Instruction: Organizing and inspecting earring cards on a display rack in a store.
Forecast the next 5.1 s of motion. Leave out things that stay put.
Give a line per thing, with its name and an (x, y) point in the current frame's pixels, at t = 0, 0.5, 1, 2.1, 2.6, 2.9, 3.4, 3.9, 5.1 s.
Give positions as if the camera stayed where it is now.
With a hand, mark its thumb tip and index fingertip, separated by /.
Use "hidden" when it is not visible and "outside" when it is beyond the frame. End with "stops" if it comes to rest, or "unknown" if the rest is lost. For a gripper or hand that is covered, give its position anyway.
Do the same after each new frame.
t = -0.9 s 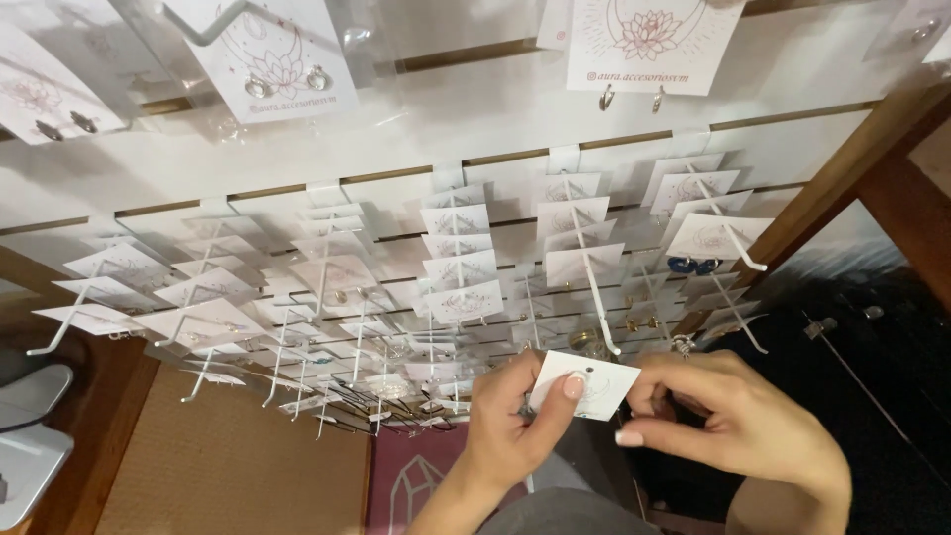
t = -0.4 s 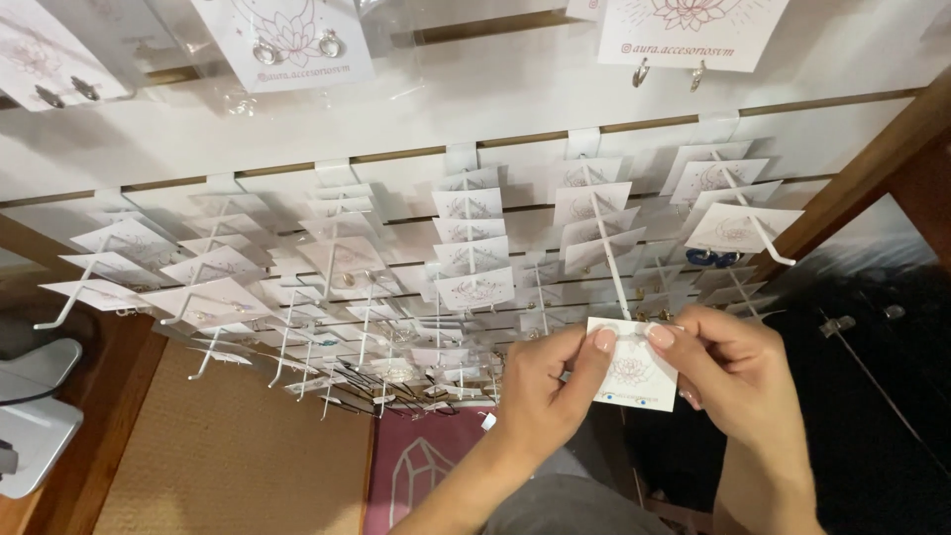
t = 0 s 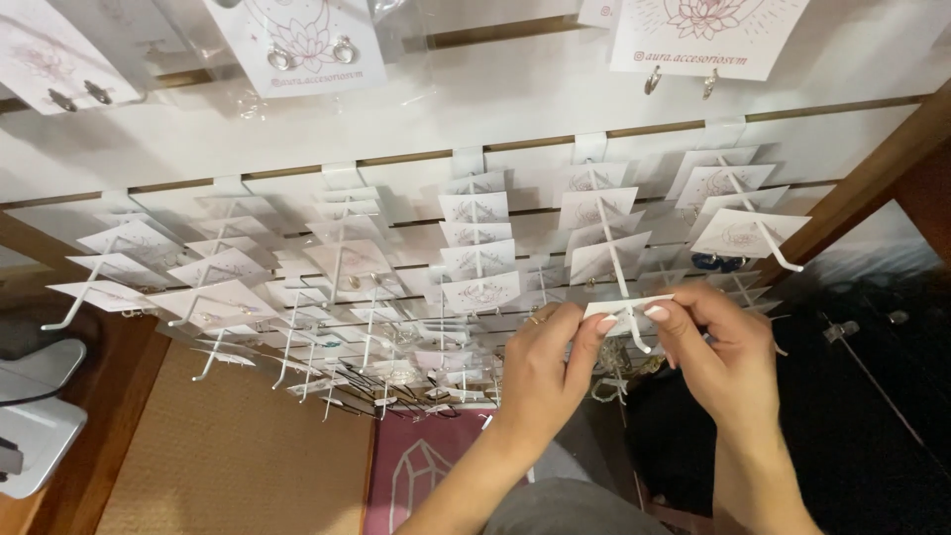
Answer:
white card with blue stud earrings: (630, 309) (559, 356) stops
white lotus earring card: (217, 267) (217, 267) (217, 267) (217, 267) (217, 267) (217, 267) (219, 280) (204, 296) (199, 296)
white lotus earring card: (221, 247) (221, 247) (221, 247) (221, 247) (221, 247) (221, 247) (221, 247) (221, 247) (224, 281)
left hand: (602, 321)/(582, 347) (499, 367)/(500, 356) (374, 405)/(380, 398) (188, 435)/(203, 428) (180, 319)/(195, 295) (203, 297)/(224, 283) (223, 298)/(224, 287) (191, 297)/(218, 288) (246, 270)/(250, 263)
right hand: (655, 304)/(652, 316) (727, 361)/(736, 345) (410, 388)/(406, 368) (306, 302)/(301, 309) (309, 281)/(300, 276) (318, 281)/(322, 263) (313, 287)/(308, 282) (301, 269)/(310, 262) (306, 253)/(315, 248)

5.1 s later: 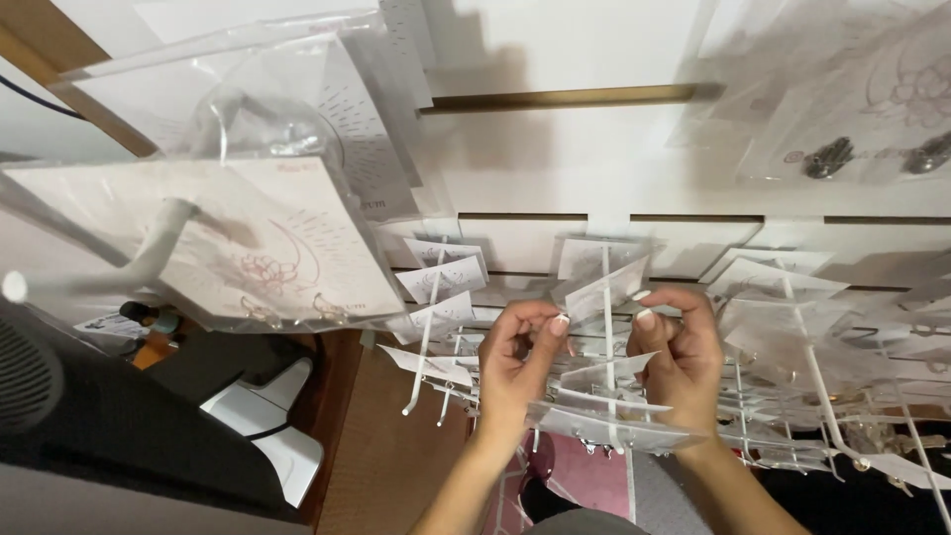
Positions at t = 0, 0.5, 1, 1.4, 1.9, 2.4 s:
plastic-wrapped white earring card: (606, 293) (606, 307) (605, 334) stops
plastic-wrapped card with small hoop earrings: (776, 325) (776, 325) (776, 325) (776, 325) (756, 332) (782, 415)
left hand: (560, 326)/(562, 316) (561, 330)/(564, 319) (530, 368)/(536, 349) (530, 451)/(532, 445) (586, 500)/(585, 494) (622, 516)/(626, 508)
right hand: (645, 315)/(647, 306) (665, 317)/(664, 306) (648, 371)/(639, 350) (736, 426)/(752, 433) (789, 371)/(798, 384) (845, 443)/(840, 450)

